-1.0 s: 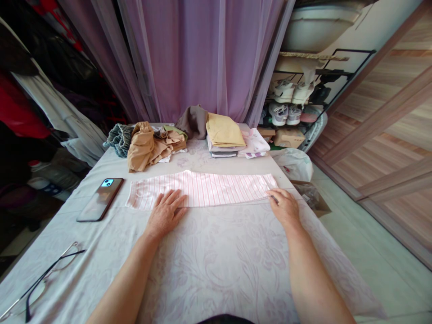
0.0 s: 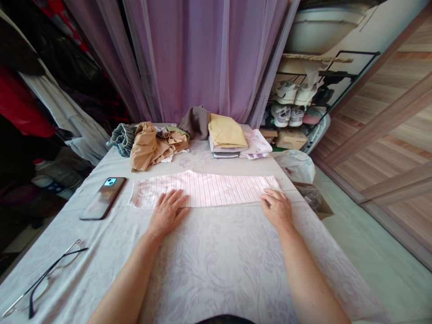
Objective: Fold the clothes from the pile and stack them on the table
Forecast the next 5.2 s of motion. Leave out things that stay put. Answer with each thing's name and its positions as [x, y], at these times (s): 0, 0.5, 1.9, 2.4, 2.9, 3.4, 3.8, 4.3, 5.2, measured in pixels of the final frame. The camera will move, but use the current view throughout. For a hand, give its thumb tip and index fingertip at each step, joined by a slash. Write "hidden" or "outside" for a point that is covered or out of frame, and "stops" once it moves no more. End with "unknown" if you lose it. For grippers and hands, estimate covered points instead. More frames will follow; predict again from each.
right hand: [266, 199]/[260, 198] [260, 198]/[256, 195] [261, 197]/[256, 194] [282, 193]/[281, 191] [278, 188]/[277, 188] unknown

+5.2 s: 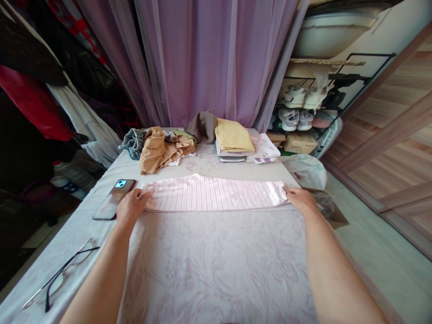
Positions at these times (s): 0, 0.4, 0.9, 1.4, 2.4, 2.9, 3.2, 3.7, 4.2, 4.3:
left hand: [149, 192]/[143, 199] [143, 191]/[138, 195] [143, 191]/[139, 187] [160, 198]/[156, 189] [169, 208]/[169, 209] [168, 207]/[168, 211] [168, 208]/[168, 212] [161, 205]/[166, 203] [161, 207]/[167, 203] [172, 210]/[175, 201]
right hand: [282, 188]/[283, 194] [286, 190]/[285, 193] [285, 189]/[286, 197] [288, 194]/[288, 196] [239, 209]/[236, 209] [229, 209]/[226, 210] [230, 208]/[228, 210] [230, 210]/[226, 209] [231, 210]/[227, 211] [234, 208]/[229, 205]

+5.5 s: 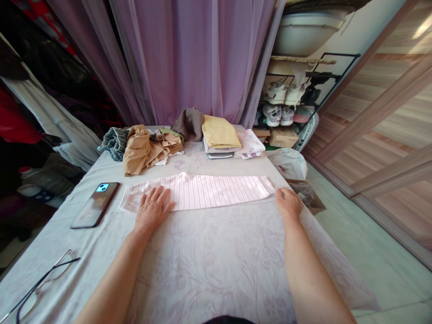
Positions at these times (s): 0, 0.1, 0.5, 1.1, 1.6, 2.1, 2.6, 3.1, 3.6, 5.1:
left hand: [171, 202]/[167, 191] [171, 202]/[167, 191] [171, 202]/[167, 191] [171, 202]/[167, 191] [177, 200]/[175, 189] [192, 189]/[188, 177] [194, 205]/[193, 192] [192, 207]/[192, 195] stops

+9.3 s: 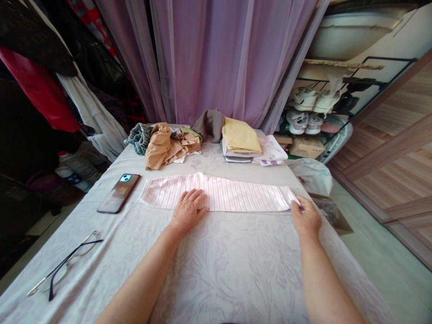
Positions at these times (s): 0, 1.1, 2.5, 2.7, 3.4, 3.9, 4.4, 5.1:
pink and white striped pants: [216, 193] [202, 192] stops
left hand: [207, 207]/[207, 197] [207, 208]/[207, 196] [209, 213]/[214, 203] [209, 212]/[213, 203] [208, 211]/[214, 204] [208, 212]/[213, 204] [209, 203]/[209, 203] [206, 195]/[205, 197]
right hand: [294, 201]/[296, 197] [219, 196]/[215, 189] [215, 195]/[208, 190] [215, 195]/[208, 190] [220, 192]/[216, 193] [219, 194]/[216, 194] [223, 192]/[220, 191] [248, 185]/[245, 183]

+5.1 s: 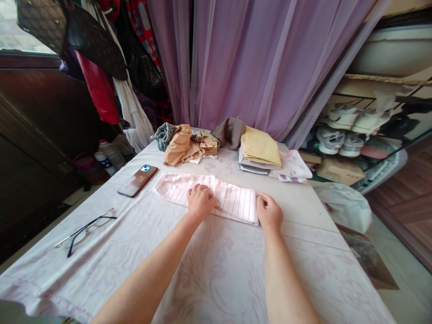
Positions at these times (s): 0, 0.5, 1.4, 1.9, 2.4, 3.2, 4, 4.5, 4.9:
left hand: [214, 198]/[213, 200] [233, 209]/[233, 195] [230, 210]/[229, 208] [227, 205]/[229, 202] [229, 207]/[230, 201] [230, 207]/[231, 202] [230, 208]/[231, 200] [229, 209]/[223, 192] [227, 210]/[222, 193]
right hand: [260, 197]/[258, 195] [245, 198]/[245, 188] [253, 221]/[251, 206] [255, 193]/[250, 188] [234, 185]/[231, 184] [243, 188]/[247, 191] [237, 206]/[238, 195] [247, 204]/[249, 196] [252, 209]/[255, 214]

